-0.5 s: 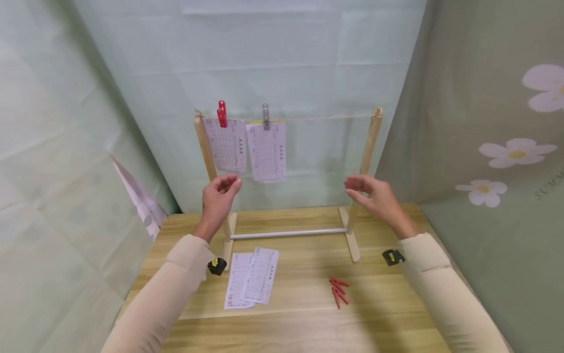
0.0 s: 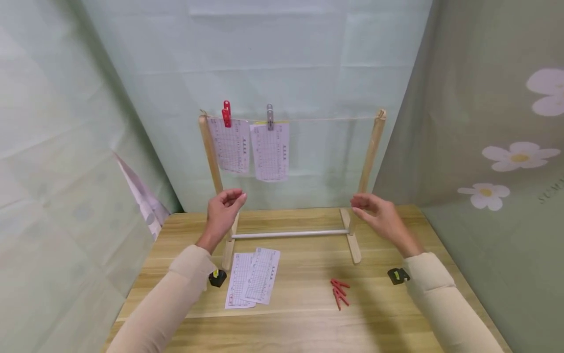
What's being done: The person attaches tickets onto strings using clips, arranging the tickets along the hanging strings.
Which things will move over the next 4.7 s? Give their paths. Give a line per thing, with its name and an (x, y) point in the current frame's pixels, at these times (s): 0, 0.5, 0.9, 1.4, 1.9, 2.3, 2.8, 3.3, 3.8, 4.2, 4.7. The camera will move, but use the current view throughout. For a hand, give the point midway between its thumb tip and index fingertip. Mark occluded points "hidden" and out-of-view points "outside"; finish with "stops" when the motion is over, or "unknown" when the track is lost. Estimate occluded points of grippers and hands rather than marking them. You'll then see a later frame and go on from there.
left hand: (234, 194) (236, 207) (235, 220) (242, 241) (244, 251) (246, 255) (246, 258) stops
right hand: (344, 205) (343, 219) (345, 233) (348, 248) (347, 258) (344, 268) (341, 278) (338, 283) (336, 285) stops

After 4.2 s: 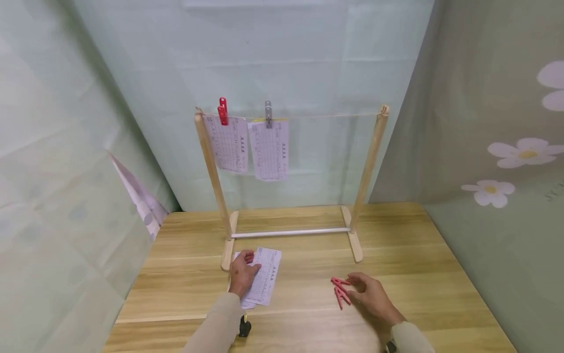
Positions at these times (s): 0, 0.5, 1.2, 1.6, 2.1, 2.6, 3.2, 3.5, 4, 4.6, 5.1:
white paper ticket: (264, 277) (264, 277) (265, 276) (267, 272) (272, 252) (277, 236) (286, 218) (291, 209) (294, 199) (297, 187) (298, 179)
red clip: (340, 282) (340, 282) (341, 278) (346, 270) (350, 251) (356, 230) (358, 196) (354, 179) (353, 162) (353, 146) (348, 135)
left hand: (247, 261) (247, 261) (245, 261) (247, 254) (252, 235) (255, 219) (264, 202) (268, 193) (270, 183) (272, 169) (273, 163)
right hand: (338, 287) (336, 287) (338, 282) (344, 271) (349, 249) (354, 228) (357, 193) (354, 174) (353, 157) (355, 138) (350, 127)

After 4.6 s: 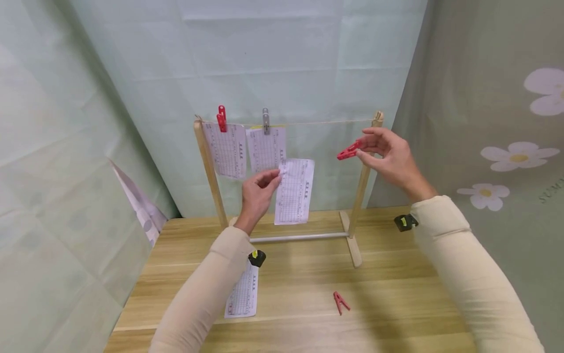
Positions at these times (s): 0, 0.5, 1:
white paper ticket: (294, 191) (295, 184) (301, 174)
red clip: (348, 151) (344, 140) (338, 127)
left hand: (270, 174) (271, 168) (274, 159)
right hand: (351, 143) (345, 133) (338, 118)

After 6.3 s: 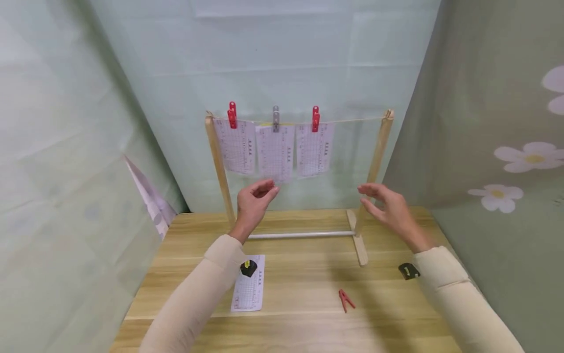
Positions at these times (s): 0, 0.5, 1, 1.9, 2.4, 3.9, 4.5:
left hand: (266, 186) (250, 212) (242, 236) (232, 266) (230, 272) (238, 277) (239, 274)
right hand: (353, 195) (360, 227) (360, 251) (351, 279) (345, 295) (336, 303) (337, 299)

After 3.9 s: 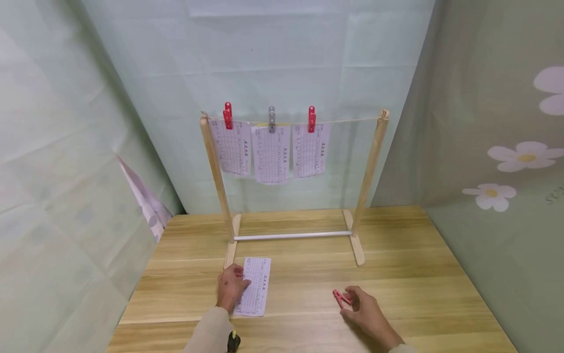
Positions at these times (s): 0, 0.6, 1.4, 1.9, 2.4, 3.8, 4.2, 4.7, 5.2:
white paper ticket: (253, 286) (253, 286) (258, 272) (257, 262) (264, 257) (281, 214) (290, 207) (306, 191) (316, 180)
red clip: (341, 298) (340, 296) (356, 258) (364, 238) (365, 229) (374, 187) (377, 176) (378, 164) (381, 153)
left hand: (235, 278) (236, 276) (240, 259) (241, 250) (244, 243) (258, 201) (266, 193) (282, 179) (293, 165)
right hand: (333, 303) (334, 299) (353, 258) (363, 236) (366, 227) (378, 184) (380, 173) (378, 161) (379, 149)

